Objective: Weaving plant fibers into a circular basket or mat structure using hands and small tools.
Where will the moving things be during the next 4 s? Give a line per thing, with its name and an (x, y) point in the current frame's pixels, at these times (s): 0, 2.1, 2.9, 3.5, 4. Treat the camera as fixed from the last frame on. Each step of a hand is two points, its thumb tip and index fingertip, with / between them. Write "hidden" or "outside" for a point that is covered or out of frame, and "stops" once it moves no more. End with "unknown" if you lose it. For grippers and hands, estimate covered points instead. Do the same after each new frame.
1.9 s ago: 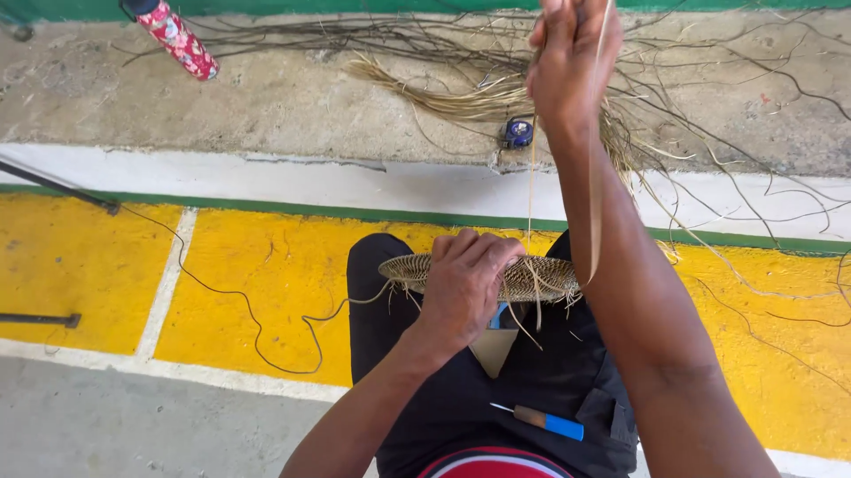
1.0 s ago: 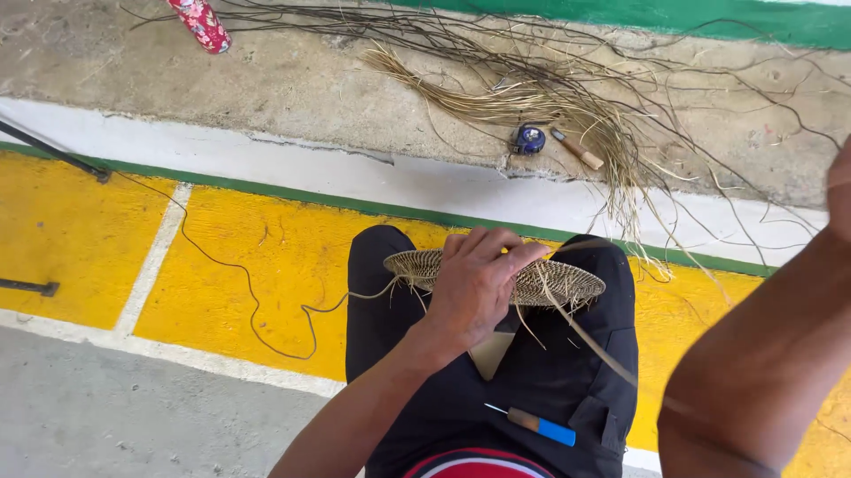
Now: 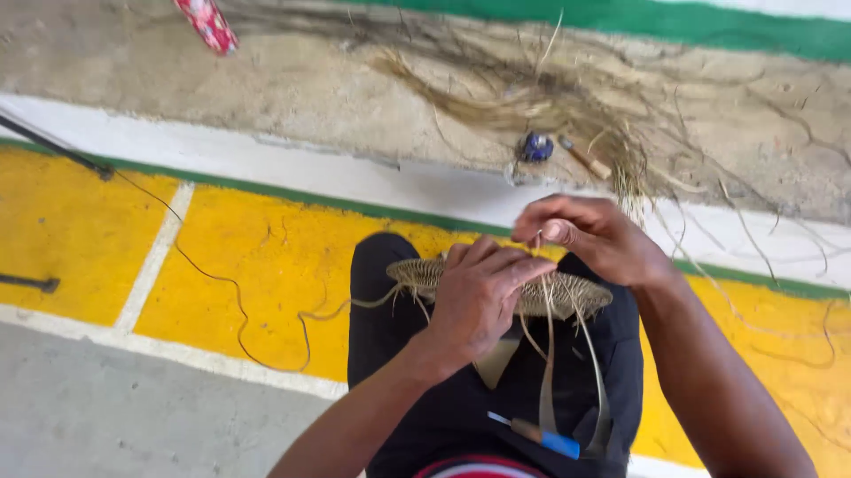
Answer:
pale weaving fiber strand: (549, 352) (545, 225) (668, 252) (576, 233) (566, 235)
left hand: (523, 288)/(552, 265) (532, 238)/(537, 233) (540, 196)/(507, 233) (530, 240)/(530, 208) (525, 258)/(519, 211)
right hand: (546, 220)/(525, 225) (817, 218)/(788, 197) (787, 289)/(754, 247) (588, 238)/(604, 230) (555, 238)/(572, 233)

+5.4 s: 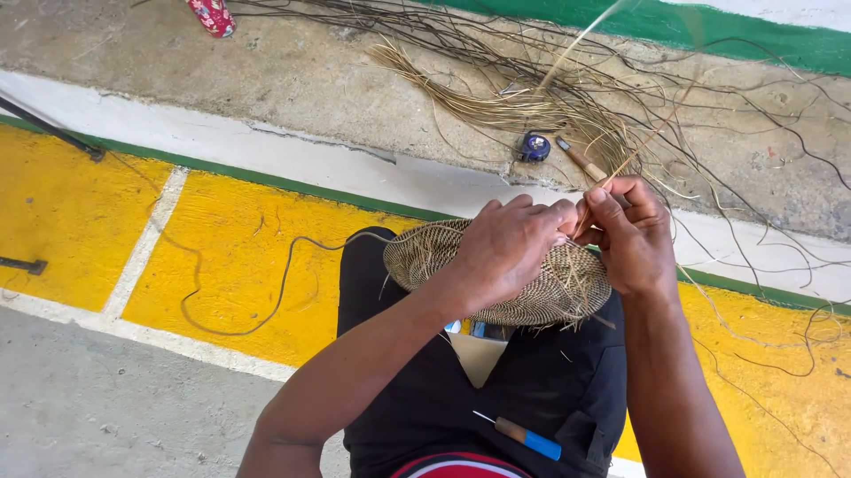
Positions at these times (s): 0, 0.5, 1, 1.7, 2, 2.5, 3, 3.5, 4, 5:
pale weaving fiber strand: (605, 183) (507, 232) (558, 219) (571, 209) (557, 266) (560, 225) (547, 193) (550, 193) (749, 98) (590, 187)
left hand: (548, 237)/(562, 224) (538, 253)/(550, 243) (538, 263)/(561, 259) (540, 265)/(570, 254) (538, 251)/(559, 244) (528, 271)/(564, 258) (533, 258)/(563, 239) (539, 251)/(544, 246) (539, 224)/(534, 227) (548, 198)/(508, 235)
right hand: (599, 191)/(596, 194) (586, 262)/(591, 257) (589, 153)/(577, 158) (603, 93)/(593, 117) (578, 131)/(569, 140) (587, 138)/(579, 164) (567, 49)/(561, 68) (589, 20)/(576, 40) (845, 83)/(828, 92) (734, 264)/(736, 252)

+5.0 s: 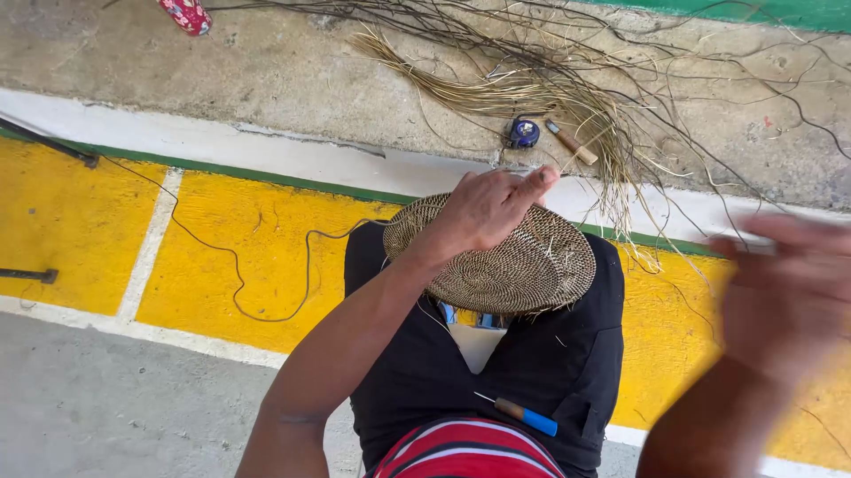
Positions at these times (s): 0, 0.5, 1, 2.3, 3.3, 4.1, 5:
round woven fiber basket: (492, 258) (484, 264) (484, 267) (491, 279) (488, 286) (477, 287) (470, 290)
pale weaving fiber strand: (585, 179) (567, 240) (562, 241) (542, 246) (617, 341) (593, 349) (600, 333)
long dark wavy vine strand: (237, 295) (237, 295) (237, 295) (237, 295) (237, 295) (226, 277) (172, 153)
left hand: (543, 188)/(504, 227) (525, 222)/(535, 214) (524, 224)/(534, 211) (527, 251)/(543, 218) (525, 280)/(516, 262) (453, 281)/(457, 266) (462, 273)/(450, 243)
right hand: (733, 255)/(736, 242) (544, 238)/(553, 235) (544, 240)/(555, 235) (563, 228)/(554, 225) (583, 158)/(581, 172) (535, 282)/(529, 260) (521, 292)/(503, 262)

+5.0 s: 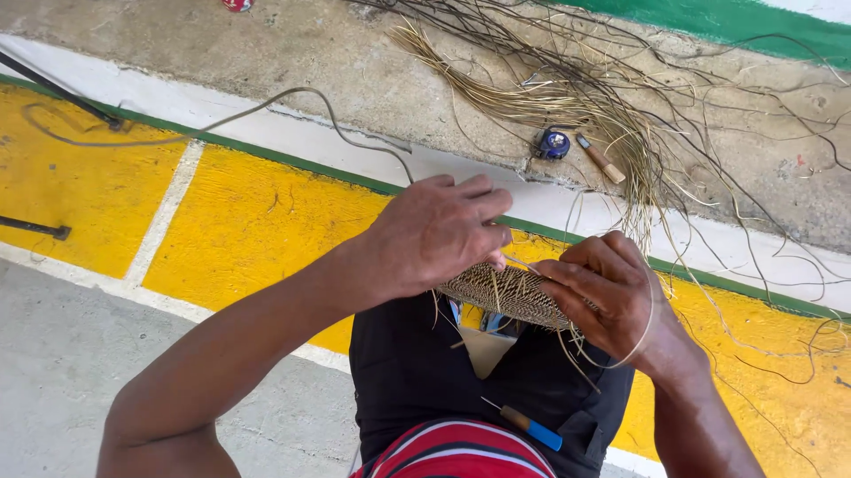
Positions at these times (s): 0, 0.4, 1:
round woven fiber basket: (500, 291) (493, 294) (476, 292)
pale weaving fiber strand: (630, 353) (632, 356) (609, 334)
long dark wavy vine strand: (246, 113) (255, 140) (269, 144)
left hand: (494, 274)/(486, 242) (496, 282)/(489, 254) (479, 275)/(469, 248)
right hand: (552, 300)/(538, 268) (543, 305)/(531, 275) (523, 300)/(509, 273)

